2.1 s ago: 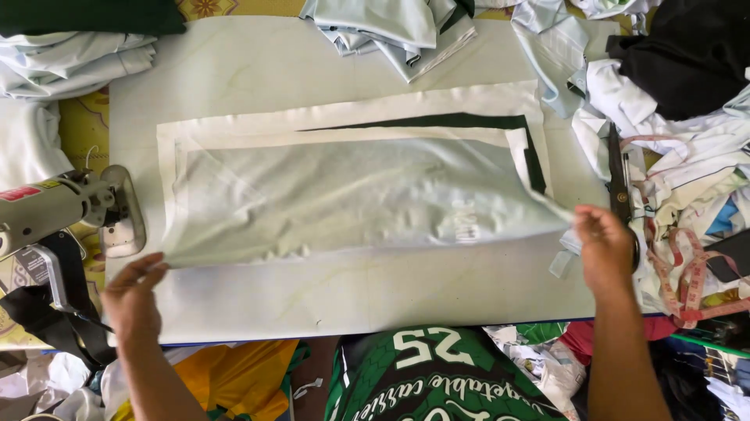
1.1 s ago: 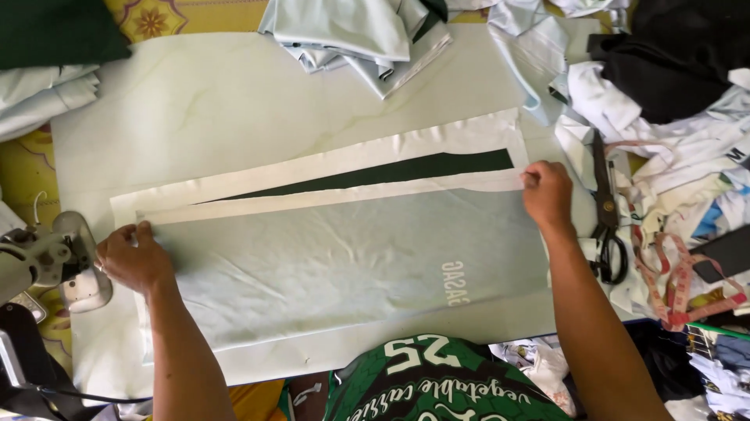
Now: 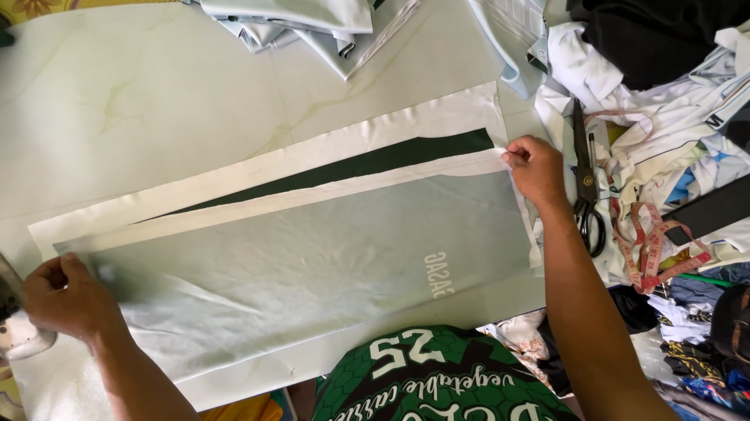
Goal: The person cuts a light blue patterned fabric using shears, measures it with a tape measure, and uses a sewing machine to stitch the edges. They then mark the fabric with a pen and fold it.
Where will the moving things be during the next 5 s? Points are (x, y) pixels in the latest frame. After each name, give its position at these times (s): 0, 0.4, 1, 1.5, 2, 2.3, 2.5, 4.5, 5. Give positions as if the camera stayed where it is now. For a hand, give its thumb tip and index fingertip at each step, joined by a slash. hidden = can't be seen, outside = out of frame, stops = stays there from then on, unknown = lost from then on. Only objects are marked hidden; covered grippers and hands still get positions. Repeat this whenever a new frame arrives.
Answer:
light blue lettered fabric panel with white border: (311, 267) (317, 254) (309, 238) (332, 231) (305, 233) (303, 226) (303, 220) (281, 237) (281, 237)
left hand: (63, 257)/(65, 260) (55, 254)/(49, 257) (47, 247)/(40, 248) (65, 272)/(56, 250) (140, 232)/(79, 219) (142, 220)/(90, 229) (224, 243)/(184, 229) (311, 277)/(288, 267) (407, 144)/(349, 100)
right hand: (506, 155)/(508, 155) (514, 132)/(517, 133) (493, 108)/(483, 97) (468, 126)/(466, 109) (435, 220)/(436, 197) (574, 229)/(567, 233) (514, 242)/(527, 245) unknown

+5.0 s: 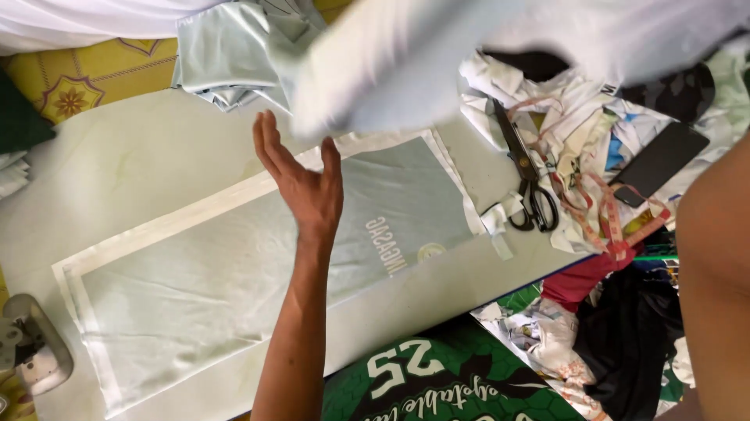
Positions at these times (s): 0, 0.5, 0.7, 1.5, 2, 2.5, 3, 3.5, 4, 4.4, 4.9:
light blue cut jersey piece with ornate pattern: hidden (378, 158) (313, 254) (288, 310) (304, 305) (346, 272) (263, 217) (260, 275) (264, 274) (263, 270) (257, 267)
left hand: (331, 144)/(272, 114) (208, 208)/(185, 194) (242, 342)/(219, 283) (330, 341)/(353, 344) (239, 326)/(282, 308) (192, 289)/(202, 277) (53, 322)/(7, 342) (105, 394)/(86, 402) (181, 270)/(168, 267) (173, 258)/(166, 264) (161, 258)/(157, 265)

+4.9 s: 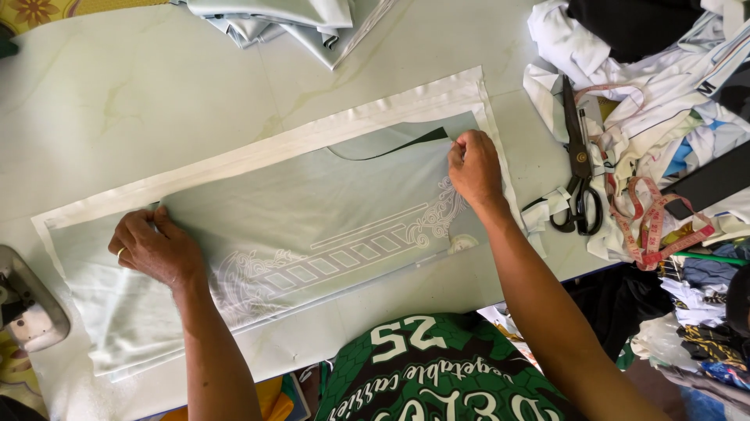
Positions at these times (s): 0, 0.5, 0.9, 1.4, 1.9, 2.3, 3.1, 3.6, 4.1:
light blue cut jersey piece with ornate pattern: (270, 234) (270, 233) (270, 234) (272, 230) (321, 222) (322, 223) (320, 222) (323, 230) (320, 234)
left hand: (158, 211)/(155, 220) (157, 213)/(151, 217) (160, 212)/(155, 219) (161, 210)/(157, 219) (96, 268)/(90, 270) (132, 259)/(110, 266) (64, 237)/(59, 229) (132, 336)/(131, 350) (142, 375)/(126, 384)
right hand: (460, 148)/(460, 151) (465, 161)/(470, 161) (442, 140)/(447, 141) (452, 166)/(460, 166) (495, 166)/(510, 146) (490, 166)/(503, 148) (487, 166)/(499, 150) (495, 165)/(512, 147) (412, 248)/(413, 224)

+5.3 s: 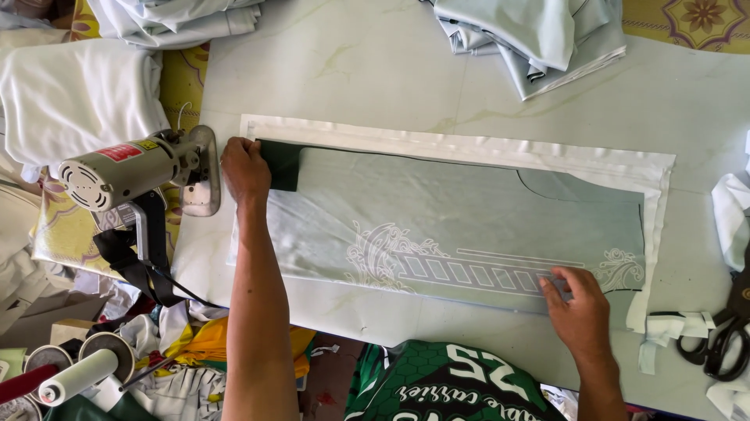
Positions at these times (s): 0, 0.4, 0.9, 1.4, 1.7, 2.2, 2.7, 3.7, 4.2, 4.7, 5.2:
light blue cut jersey piece with ornate pattern: (445, 222) (445, 224) (445, 224) (444, 224) (442, 225) (405, 214) (426, 210) (436, 231) (436, 233) (441, 232) (431, 228)
left hand: (253, 143)/(254, 149) (287, 157)/(279, 157) (263, 144)/(265, 148) (266, 156)/(261, 155) (262, 158)/(259, 153) (249, 146)/(236, 166) unknown
right hand: (544, 284)/(553, 271) (581, 290)/(600, 282) (581, 289)/(600, 280) (582, 286)/(599, 279) (583, 286)/(599, 278) (633, 300)/(647, 293) (636, 285)/(639, 286) (633, 285)/(638, 289) (637, 290)/(651, 289) (558, 320)/(559, 312) (552, 322)/(550, 310)

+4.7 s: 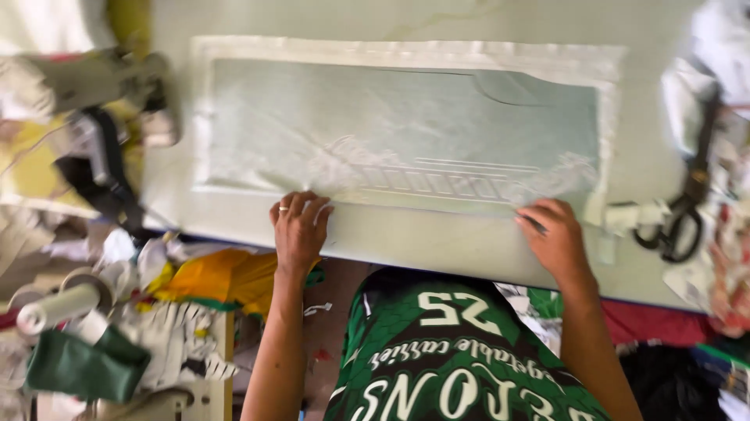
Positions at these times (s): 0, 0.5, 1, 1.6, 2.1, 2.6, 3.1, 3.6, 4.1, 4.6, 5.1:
light blue cut jersey piece with ornate pattern: (398, 134) (391, 136) (387, 134) (377, 146) (385, 133) (385, 135) (390, 134) (403, 133) (412, 134) (420, 133) (420, 133)
left hand: (329, 205)/(326, 201) (210, 180)/(206, 184) (192, 180)/(182, 181) (209, 183)/(200, 180) (357, 159)/(346, 147) (488, 151)/(496, 135) (531, 112)/(528, 104) (538, 115)/(539, 107) (540, 113)/(546, 100) (511, 137)/(507, 121) (535, 149)/(541, 130)
right hand: (519, 220)/(520, 212) (514, 222)/(512, 211) (517, 216)/(513, 209) (582, 223)/(585, 217) (589, 219)/(602, 217) (556, 224)/(552, 223) (558, 224)/(557, 221) (559, 223)/(559, 220) (561, 222)/(561, 220) (568, 155)/(582, 129) (675, 212)/(702, 208)

